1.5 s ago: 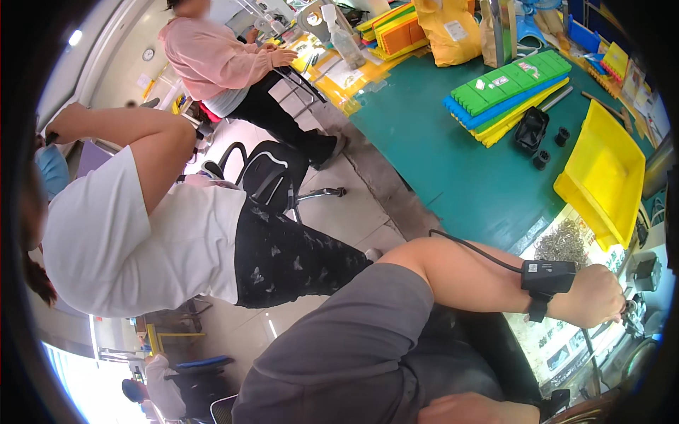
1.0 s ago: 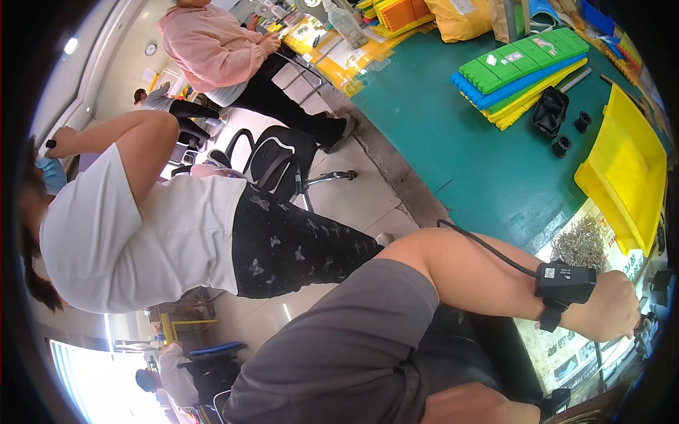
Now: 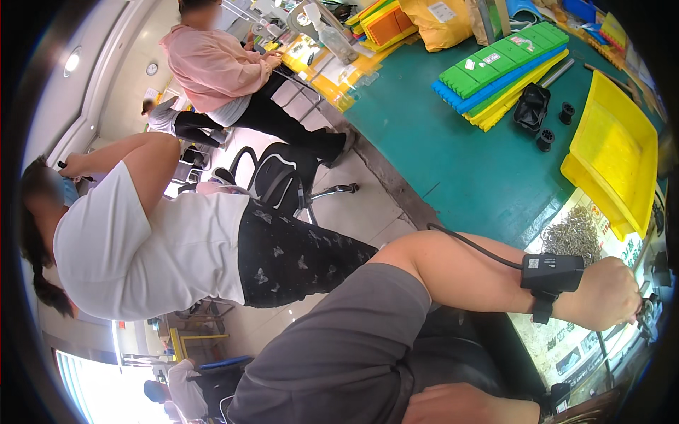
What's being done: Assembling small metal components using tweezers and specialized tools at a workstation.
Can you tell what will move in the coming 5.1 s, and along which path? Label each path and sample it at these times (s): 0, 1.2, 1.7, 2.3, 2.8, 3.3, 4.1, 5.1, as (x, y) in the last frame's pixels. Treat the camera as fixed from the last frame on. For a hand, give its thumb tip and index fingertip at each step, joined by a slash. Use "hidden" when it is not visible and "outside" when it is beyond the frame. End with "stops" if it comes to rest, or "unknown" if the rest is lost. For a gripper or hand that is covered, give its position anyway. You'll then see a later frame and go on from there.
left hand: (623, 327)/(617, 311) (624, 323)/(618, 310) (626, 320)/(620, 307) (622, 313)/(616, 307) (626, 309)/(621, 304) (628, 321)/(622, 310) (631, 317)/(627, 309) (604, 328)/(610, 308)
right hand: outside (391, 376)/(402, 376) outside outside/(290, 423) outside (245, 400)/(272, 390) (284, 381)/(275, 367) outside

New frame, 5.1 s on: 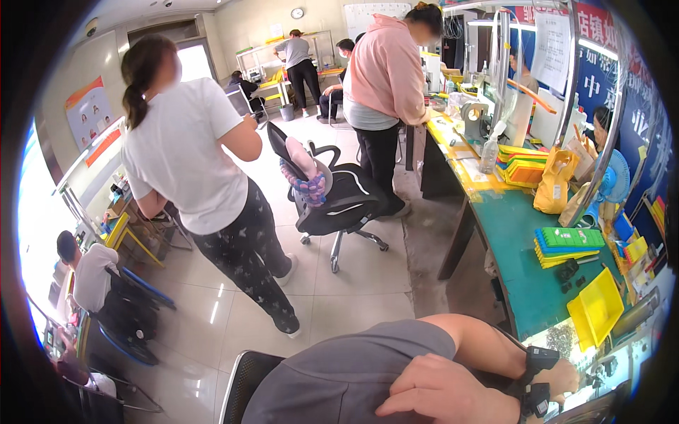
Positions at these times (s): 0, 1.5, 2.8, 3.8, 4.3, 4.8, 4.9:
left hand: (556, 403)/(563, 390) outside/(528, 420) unknown
right hand: outside/(389, 410) (378, 419)/(378, 392) unknown

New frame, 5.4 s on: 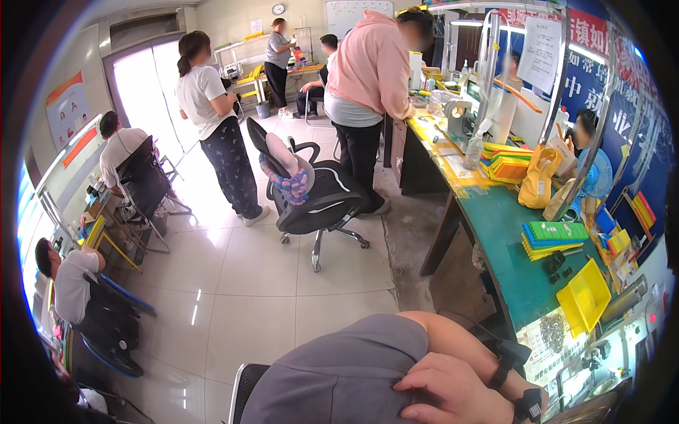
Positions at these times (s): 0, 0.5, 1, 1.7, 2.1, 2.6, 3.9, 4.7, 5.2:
left hand: outside/(533, 417) outside/(532, 420) outside/(532, 422) outside/(528, 420) outside/(525, 419) outside/(524, 419) outside/(519, 423) outside outside

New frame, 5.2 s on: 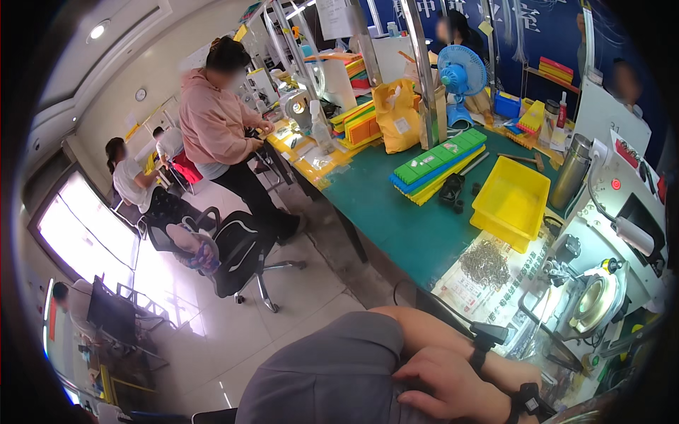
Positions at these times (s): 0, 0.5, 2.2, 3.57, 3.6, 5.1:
left hand: (523, 405)/(524, 402) (534, 404)/(519, 402) (529, 416)/(513, 411) (533, 410)/(521, 409) stops
right hand: (400, 399)/(399, 376) (392, 401)/(392, 380) (383, 403)/(385, 383) (383, 400)/(382, 382) stops

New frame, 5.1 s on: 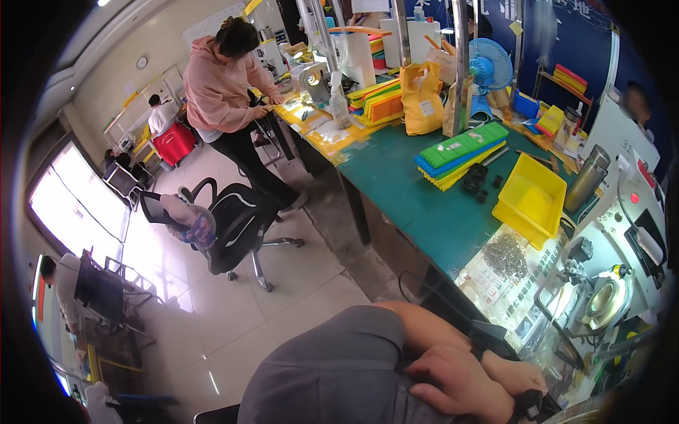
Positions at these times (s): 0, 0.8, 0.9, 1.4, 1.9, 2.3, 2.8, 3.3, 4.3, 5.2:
left hand: (535, 402)/(529, 405) (518, 415)/(528, 415) (519, 416)/(532, 415) (516, 407)/(531, 401) (519, 410)/(527, 412) (518, 408)/(525, 412) (513, 408)/(527, 415) (519, 400)/(524, 403) (510, 411)/(518, 416) (514, 414)/(522, 414)
right hand: (410, 392)/(411, 373) (419, 406)/(417, 392) (421, 404)/(418, 391) (439, 383)/(430, 377) (442, 368)/(427, 368) (431, 374)/(418, 373) (435, 374)/(417, 372) (450, 343)/(439, 339) (422, 369)/(419, 364) (437, 398)/(448, 392)

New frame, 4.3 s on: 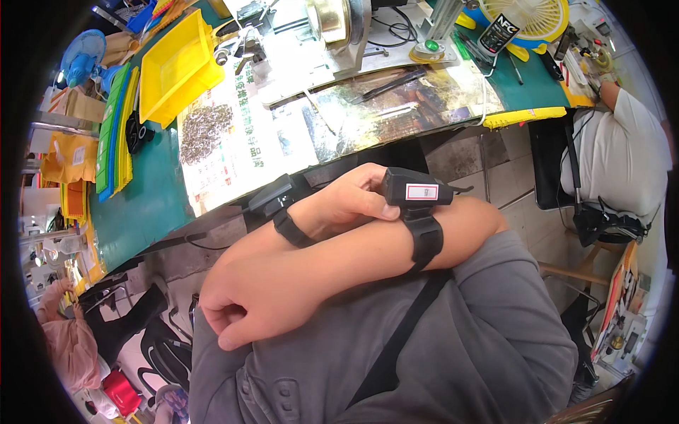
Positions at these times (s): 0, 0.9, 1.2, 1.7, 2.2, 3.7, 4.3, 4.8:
left hand: (392, 221)/(424, 195) (405, 213)/(419, 196) (411, 234)/(433, 199) (410, 226)/(435, 201) (404, 217)/(419, 200) (388, 199)/(393, 180) (356, 165)/(366, 167) (292, 70)/(301, 64)
right hand: (231, 348)/(236, 335) (278, 345)/(278, 328) (278, 357)/(278, 339) (282, 377)/(281, 359) (280, 379)/(279, 364) (262, 371)/(262, 349) (289, 390)/(286, 373) (301, 348)/(299, 339)

